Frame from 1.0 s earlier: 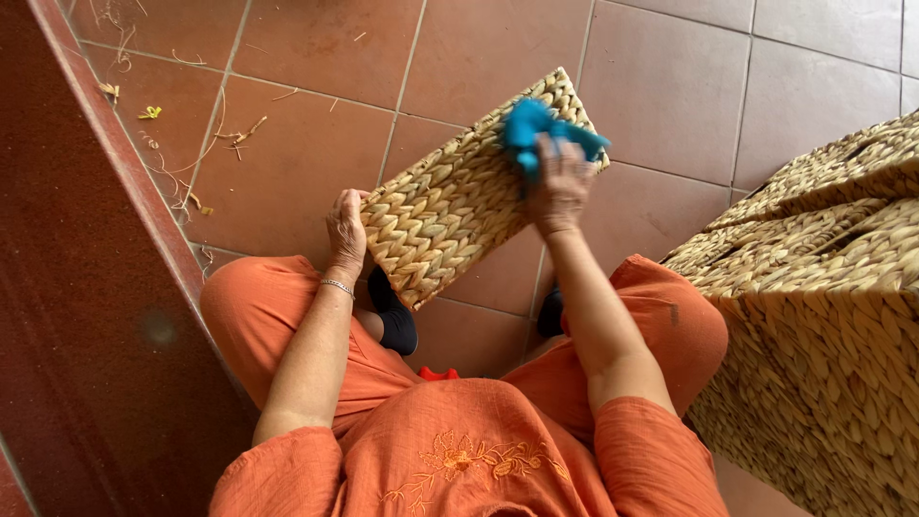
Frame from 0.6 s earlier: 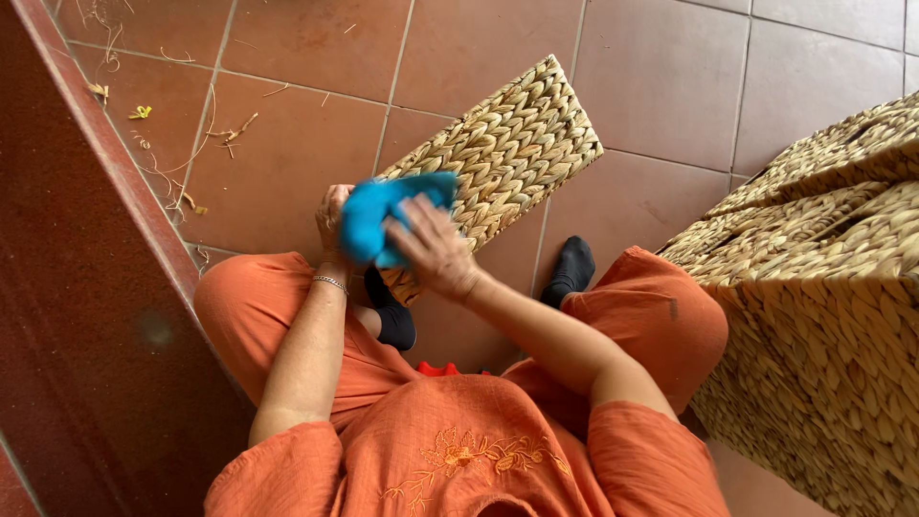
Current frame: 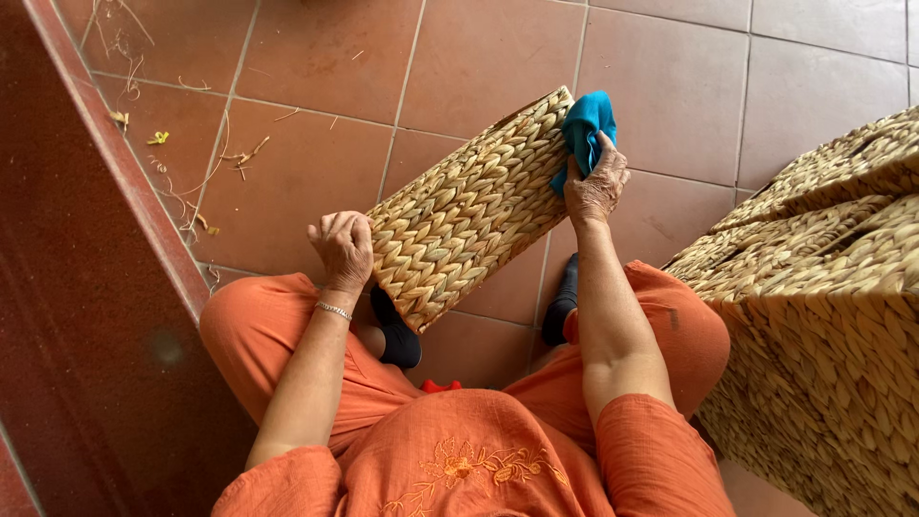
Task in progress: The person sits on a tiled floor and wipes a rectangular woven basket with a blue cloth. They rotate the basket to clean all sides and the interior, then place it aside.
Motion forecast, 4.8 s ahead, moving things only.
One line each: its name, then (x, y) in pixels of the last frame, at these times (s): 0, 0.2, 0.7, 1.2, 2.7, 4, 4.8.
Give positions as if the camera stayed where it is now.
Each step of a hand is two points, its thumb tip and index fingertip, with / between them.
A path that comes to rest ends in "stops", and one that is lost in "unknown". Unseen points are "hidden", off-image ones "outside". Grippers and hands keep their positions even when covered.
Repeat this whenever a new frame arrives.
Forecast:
rectangular woven basket: (471, 208) (475, 213) (469, 183) (464, 202) (459, 170) (469, 140) (460, 158)
blue cloth: (586, 132) (602, 136) (429, 212) (597, 143) (495, 174) (390, 200) (476, 82)
left hand: (362, 213)/(371, 221) (385, 213)/(384, 219) (406, 161)/(394, 175) (414, 175)/(405, 187) (413, 113)/(424, 141) (377, 118)/(370, 155) (380, 120)/(371, 161)
right hand: (574, 155)/(607, 125) (584, 153)/(620, 126) (440, 247)/(435, 213) (585, 156)/(615, 138) (505, 206)/(517, 168) (414, 224)/(414, 188) (489, 117)/(497, 88)

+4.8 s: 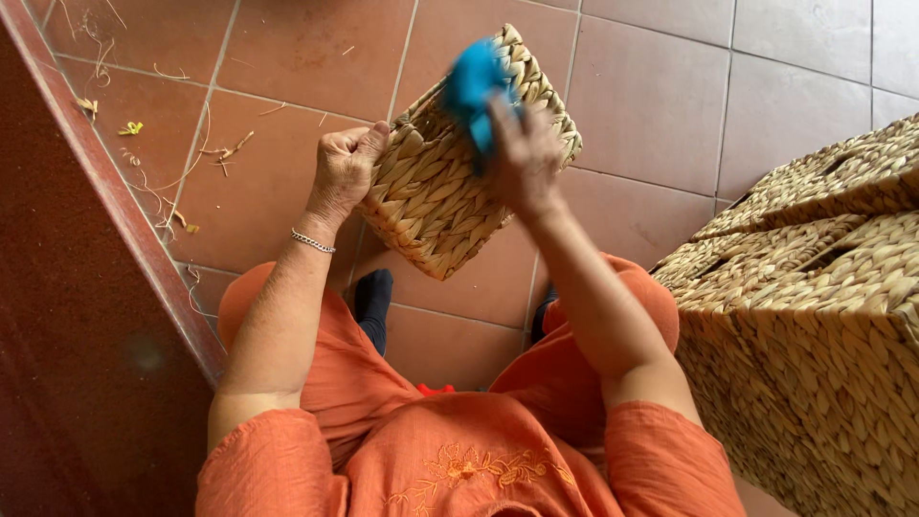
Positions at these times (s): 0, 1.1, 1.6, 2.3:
rectangular woven basket: (459, 165) (451, 133) (455, 159) (449, 151)
blue cloth: (478, 90) (372, 189) (545, 49) (547, 61)
left hand: (380, 124)/(369, 165) (354, 102)/(352, 144) (387, 126)/(390, 154) (372, 112)/(369, 142)
right hand: (489, 126)/(499, 98) (416, 201)/(403, 166) (521, 86)/(554, 52) (517, 104)/(546, 66)

